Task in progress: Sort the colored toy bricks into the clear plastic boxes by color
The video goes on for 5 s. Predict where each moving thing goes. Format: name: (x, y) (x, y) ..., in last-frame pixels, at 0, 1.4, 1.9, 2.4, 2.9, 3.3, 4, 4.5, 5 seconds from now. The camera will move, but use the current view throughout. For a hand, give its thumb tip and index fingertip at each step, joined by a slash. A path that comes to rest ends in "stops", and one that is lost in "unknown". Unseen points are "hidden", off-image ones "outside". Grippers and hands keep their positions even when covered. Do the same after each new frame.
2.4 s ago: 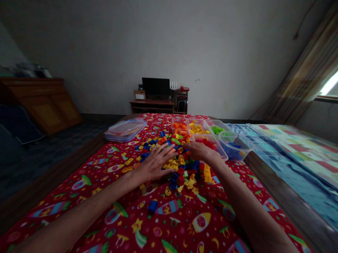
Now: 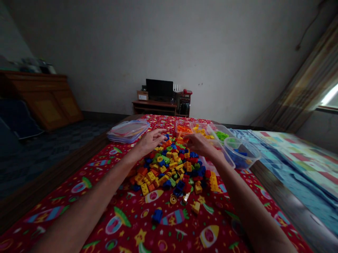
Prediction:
left hand: (167, 138)/(168, 132) (157, 138)/(161, 137) (163, 150)/(164, 146) (170, 159)/(174, 153) (176, 161)/(176, 155) (171, 155)/(173, 151) (176, 145)/(175, 141) outside outside
right hand: (185, 143)/(184, 143) (179, 132)/(180, 135) (170, 154)/(166, 151) (182, 155)/(176, 151) (185, 150)/(176, 149) (183, 155)/(175, 153) (175, 152)/(173, 150) (182, 146)/(182, 146) (181, 147)/(180, 146)

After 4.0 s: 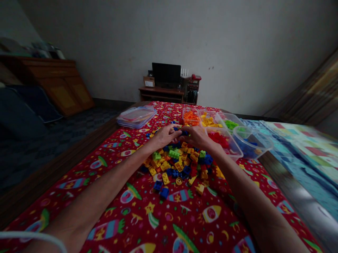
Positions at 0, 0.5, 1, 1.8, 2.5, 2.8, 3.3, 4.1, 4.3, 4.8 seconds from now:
pile of mixed toy bricks: (176, 160) (176, 160) (176, 160) (178, 150) (176, 146) (178, 149) (179, 151) (180, 152) stops
small blue brick: (184, 132) (187, 128) (187, 129) (191, 126) (200, 125) (203, 124) hidden hidden hidden hidden
left hand: (182, 131)/(182, 127) outside outside (181, 144)/(186, 143) (200, 176)/(208, 172) (186, 149)/(191, 143) (176, 139)/(177, 136) (178, 144)/(183, 139) (181, 152)/(184, 143) (180, 145)/(181, 142)
right hand: (181, 138)/(179, 136) (189, 132)/(188, 132) (187, 133)/(187, 132) (192, 130)/(191, 131) (200, 130)/(198, 129) (203, 128)/(202, 130) unknown

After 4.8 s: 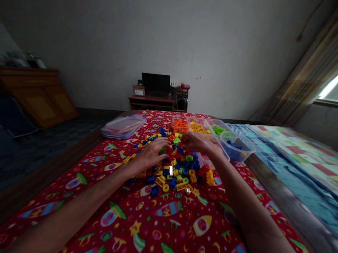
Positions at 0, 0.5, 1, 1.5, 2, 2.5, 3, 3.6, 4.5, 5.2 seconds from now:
small red brick: hidden hidden hidden (170, 149) (201, 133) hidden hidden hidden hidden hidden
left hand: (169, 155)/(170, 151) (171, 150)/(168, 145) (165, 145)/(167, 144) (160, 142)/(164, 143) (163, 146)/(166, 148) (159, 144)/(162, 142) (161, 152)/(166, 148) (158, 151)/(161, 149) (155, 141)/(155, 134) (163, 142)/(161, 134)
right hand: (184, 147)/(182, 145) (168, 147)/(168, 145) (181, 141)/(180, 138) (173, 154)/(168, 153) (204, 133)/(200, 131) (200, 132)/(194, 133) (174, 150)/(171, 151) (177, 151)/(168, 147) (178, 145)/(173, 145) (162, 150)/(160, 141)

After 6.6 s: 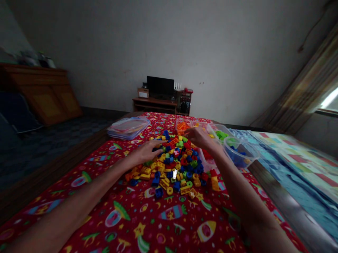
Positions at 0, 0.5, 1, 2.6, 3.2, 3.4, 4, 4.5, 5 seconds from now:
blue brick: hidden hidden hidden (151, 152) (147, 143) (151, 149) (158, 142) (160, 143) (201, 130)
left hand: (163, 150)/(166, 144) (162, 148)/(167, 141) (164, 147)/(165, 134) (152, 159)/(158, 155) (149, 148)/(156, 146) (153, 153)/(158, 151) (164, 143)/(163, 142) (166, 147)/(163, 137) (151, 136)/(151, 139)
right hand: (187, 136)/(184, 136) (182, 145)/(177, 141) (170, 140)/(168, 142) (176, 143)/(172, 145) (166, 153)/(160, 146) (168, 147)/(164, 143) (165, 149)/(157, 140) (163, 152)/(156, 151) (200, 132)/(197, 132)

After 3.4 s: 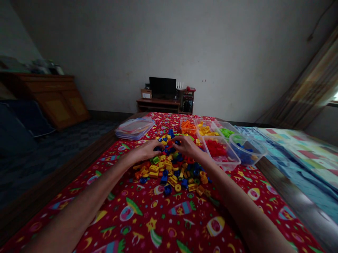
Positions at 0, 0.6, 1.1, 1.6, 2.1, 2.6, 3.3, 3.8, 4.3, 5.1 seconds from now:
pile of mixed toy bricks: (172, 166) (172, 166) (172, 166) (172, 166) (172, 166) (172, 166) (172, 166) (179, 158) (178, 161) (180, 161)
blue brick: (158, 148) (165, 141) (166, 142) (206, 128) (210, 130) hidden hidden hidden hidden hidden
left hand: (160, 152)/(164, 150) (170, 142)/(168, 141) (172, 146)/(169, 136) (157, 136)/(157, 139) (156, 146)/(158, 145) (161, 145)/(162, 145) (231, 202)/(233, 197) (199, 179)/(201, 178) (178, 151)/(179, 143) (174, 157)/(181, 153)
right hand: (174, 145)/(170, 142) (171, 147)/(163, 139) (170, 151)/(163, 150) (205, 130)/(202, 130) (210, 130)/(207, 130) unknown

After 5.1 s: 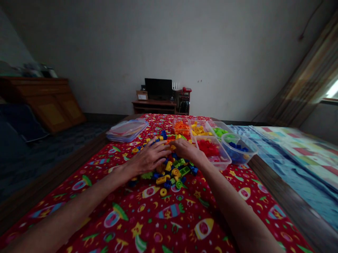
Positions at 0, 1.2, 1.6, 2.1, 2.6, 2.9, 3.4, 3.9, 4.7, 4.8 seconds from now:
pile of mixed toy bricks: (166, 163) (153, 164) stops
small yellow brick: hidden hidden hidden hidden (151, 151) (164, 148) (182, 134) (195, 129) hidden hidden
small yellow brick: hidden hidden hidden hidden hidden hidden hidden (151, 166) (149, 153) (151, 153)
left hand: (164, 159)/(172, 155) (160, 147)/(161, 142) (159, 146)/(162, 142) (154, 147)/(158, 144) (153, 155)/(152, 156) (166, 146)/(164, 153) (157, 153)/(156, 155) (145, 173)/(148, 170) (147, 157)/(154, 152) (148, 157)/(155, 151)
right hand: (176, 149)/(168, 147) (181, 152)/(185, 153) (182, 154)/(180, 156) (178, 155)/(182, 157) (174, 149)/(171, 146) (168, 154)/(161, 145) (181, 138)/(181, 134) (194, 128)/(193, 128) (157, 167)/(156, 168) (159, 165)/(158, 166)

